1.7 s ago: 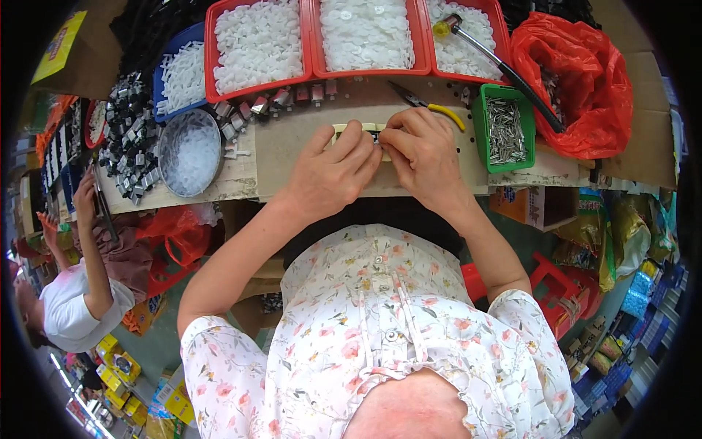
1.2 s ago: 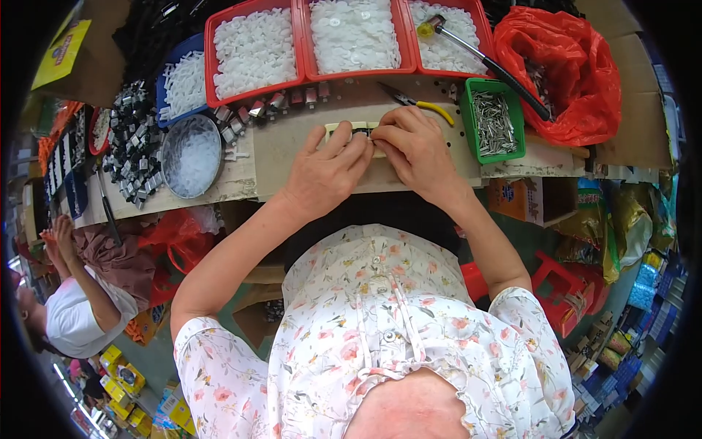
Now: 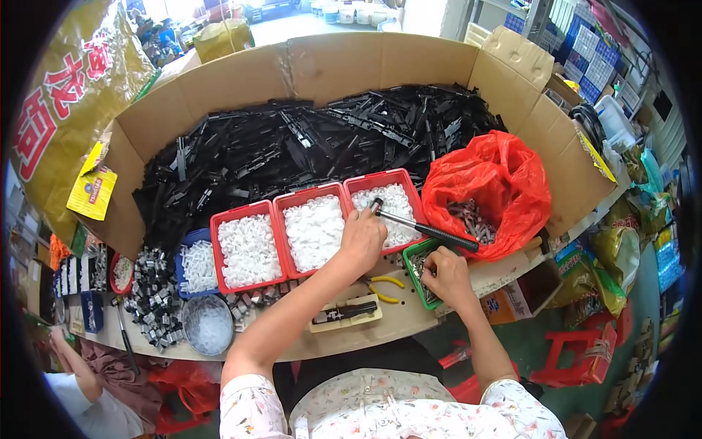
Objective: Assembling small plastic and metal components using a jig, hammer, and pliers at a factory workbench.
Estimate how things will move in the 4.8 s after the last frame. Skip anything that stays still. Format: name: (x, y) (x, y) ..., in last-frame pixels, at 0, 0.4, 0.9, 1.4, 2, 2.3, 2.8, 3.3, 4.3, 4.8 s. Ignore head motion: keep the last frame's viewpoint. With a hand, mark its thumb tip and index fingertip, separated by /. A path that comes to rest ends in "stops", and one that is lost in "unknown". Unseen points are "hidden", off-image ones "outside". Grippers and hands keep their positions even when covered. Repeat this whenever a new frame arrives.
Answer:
small white plastic gear: hidden (378, 238) (367, 274) (364, 277) (355, 286) (355, 291) (348, 297) (351, 299) (339, 307) (340, 305)
small metal pin: hidden (414, 256) (374, 273) (370, 277) (361, 291) (360, 294) (357, 299) (356, 302) hidden hidden
left hand: (373, 241)/(374, 240) (377, 240)/(377, 237) (363, 272)/(365, 269) (361, 276)/(364, 272) (348, 284)/(353, 281) (350, 293)/(355, 284) (352, 305)/(351, 289) (355, 307)/(353, 289) (344, 323)/(343, 311) (346, 324)/(346, 311)
right hand: (430, 268)/(433, 265) (416, 258)/(416, 253) (381, 277)/(378, 271) (376, 281)/(376, 275) (366, 292)/(365, 284) (365, 294)/(366, 286) (362, 301)/(361, 292) (363, 304)/(363, 297) (356, 308)/(353, 303) (358, 307)/(348, 298)

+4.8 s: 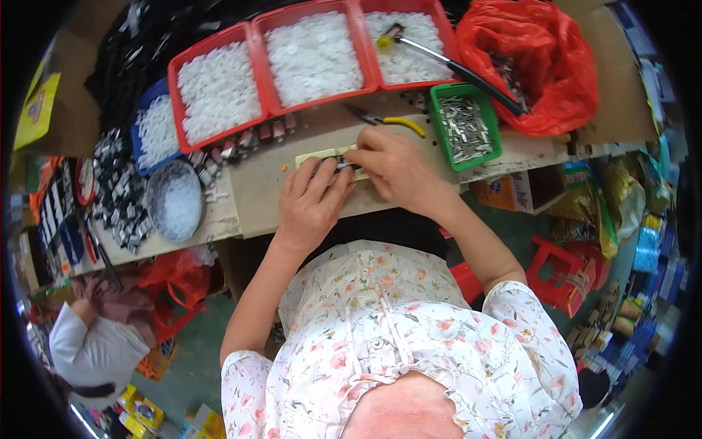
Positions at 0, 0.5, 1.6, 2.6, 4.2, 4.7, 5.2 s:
small gray plastic piece: hidden hidden (509, 77) (462, 107) (277, 136) (285, 142) (328, 141)
left hand: (347, 188)/(348, 171) (338, 185)/(339, 169) (189, 126)/(183, 111) (158, 101)/(155, 96) (256, 123)/(260, 123) (257, 147)/(254, 138) (174, 190)/(176, 183)
right hand: (364, 167)/(352, 153) (414, 135)/(403, 121) (507, 88)/(509, 66) (466, 117)/(470, 99) (283, 134)/(287, 127) (288, 140)/(289, 138) (324, 138)/(328, 135)

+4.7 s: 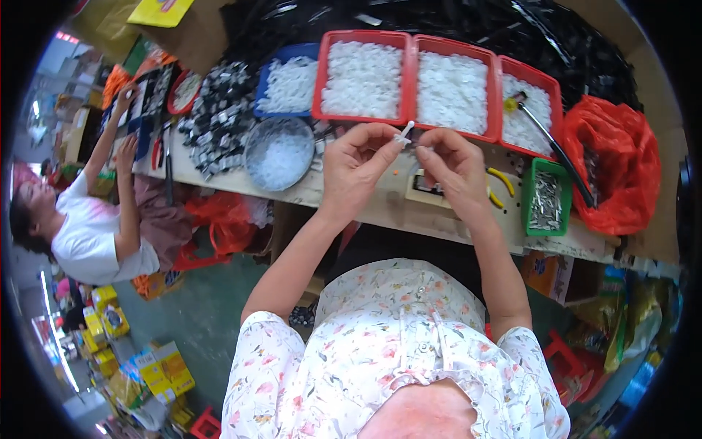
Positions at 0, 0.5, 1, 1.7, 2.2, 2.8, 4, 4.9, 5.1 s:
small gray plastic piece: (414, 150) (444, 166) (455, 165) (445, 166) (437, 161) (427, 178) (466, 192) stops
small translucent plastic piece: hidden hidden hidden hidden (412, 155) (413, 175) (439, 184) hidden hidden
left hand: (391, 143)/(390, 135) (284, 143)/(288, 138) (285, 140)/(289, 134) (287, 141)/(293, 133) (394, 154)/(397, 145) (408, 175)/(412, 165) (432, 192)/(436, 170) (448, 197)/(454, 188) (448, 196)/(456, 188)
right hand: (418, 151)/(417, 149) (443, 162)/(445, 161) (458, 162)/(458, 152) (445, 173)/(446, 157) (445, 172)/(449, 156) (444, 191)/(445, 181) (476, 207)/(482, 189) (474, 207)/(478, 191) (475, 210)/(478, 194)

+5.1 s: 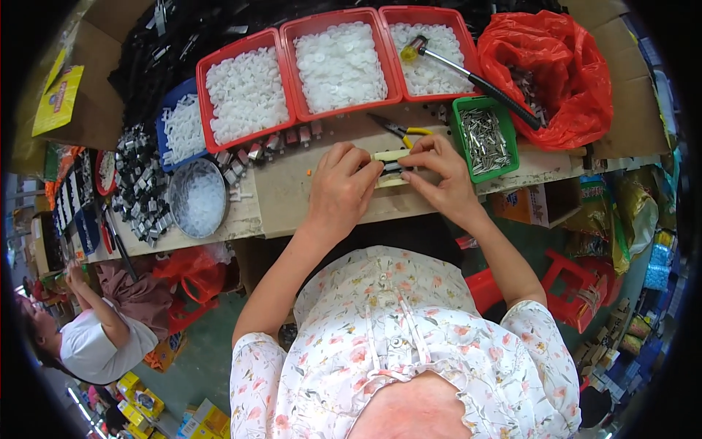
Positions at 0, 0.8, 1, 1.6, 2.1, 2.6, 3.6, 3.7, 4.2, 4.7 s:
mallet with yellow tip and black grip: (473, 78) (473, 78) (473, 78) (473, 78) (473, 78) (473, 78) (473, 78) (473, 78) (477, 83) (442, 184)
black plastic cover: hidden outside outside (366, 85) (391, 152) (373, 163) stops
left hand: (373, 176)/(378, 165) (375, 176)/(377, 160) (370, 175)/(372, 158) (379, 123)/(378, 96) (347, 156)/(347, 142) (328, 155)/(328, 143) (369, 184)/(370, 164) (368, 184)/(368, 165) stops
right hand: (409, 178)/(407, 161) outside outside (389, 140)/(381, 108) (412, 155)/(426, 110) (389, 175)/(388, 150) (390, 168)/(383, 148) (413, 129)/(409, 107) (470, 83)/(465, 66) (435, 180)/(430, 154)

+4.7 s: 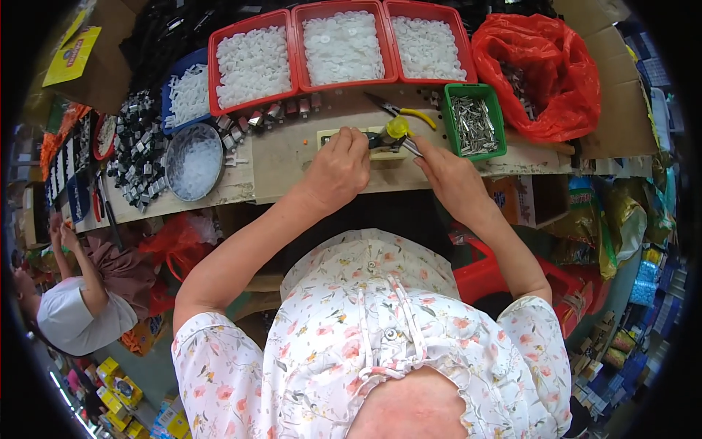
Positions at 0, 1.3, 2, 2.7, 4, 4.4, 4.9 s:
mallet with yellow tip and black grip: (431, 164) (433, 143) (460, 164) (480, 73) (473, 76) stops
yellow-handled pliers: (400, 112) (400, 112) (400, 112) (400, 112) (414, 130) (408, 145) (416, 177)
black plastic housing with motor: (371, 143) (371, 143) (371, 143) (371, 143) (349, 144) (348, 151) (351, 198)
black plastic cover: (372, 138) (372, 138) (372, 138) (372, 138) (351, 141) (350, 148) (353, 196)
left hand: (358, 157)/(358, 141) (353, 184)/(360, 158) (366, 167)/(367, 143) (370, 164)/(367, 143) (361, 154)/(354, 129) (362, 159)/(356, 136) (354, 168)/(374, 200)
right hand: (425, 158)/(421, 133) (409, 138)/(399, 114) (448, 153)/(447, 132) (453, 55)/(456, 46) (438, 153)/(419, 135) (429, 161)/(413, 152) (428, 181)/(426, 174)

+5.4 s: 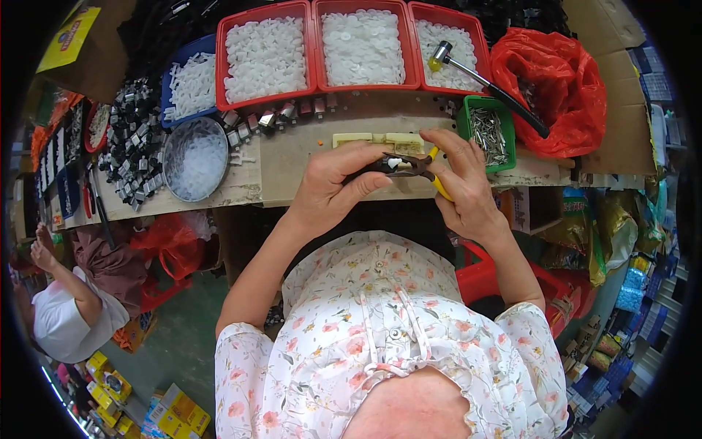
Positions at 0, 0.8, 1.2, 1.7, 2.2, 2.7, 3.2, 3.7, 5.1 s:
yellow-handled pliers: (428, 169) (430, 173) (408, 183) (422, 124) stops
black plastic housing with motor: (371, 169) (366, 172) (320, 214) hidden hidden hidden hidden hidden hidden
black plastic cover: (372, 166) (367, 169) (321, 212) hidden hidden hidden hidden hidden hidden
black plastic housing shell: hidden hidden hidden hidden hidden (216, 4) (192, 7) (352, 60) (360, 147)
left hand: (388, 180)/(389, 152) (384, 180)/(382, 160) (329, 222)/(333, 222) (317, 217)/(316, 205) (354, 182)/(355, 167) (206, 16)/(202, 9) (178, 14)/(178, 1) (320, 102)/(315, 85) (329, 153)/(328, 130)
right hand: (447, 190)/(433, 169) (439, 187)/(438, 177) (421, 189)/(417, 181) (437, 132)/(433, 113) outside (434, 0)/outside (444, 11)/outside (350, 89)/(341, 72) (396, 163)/(383, 151)

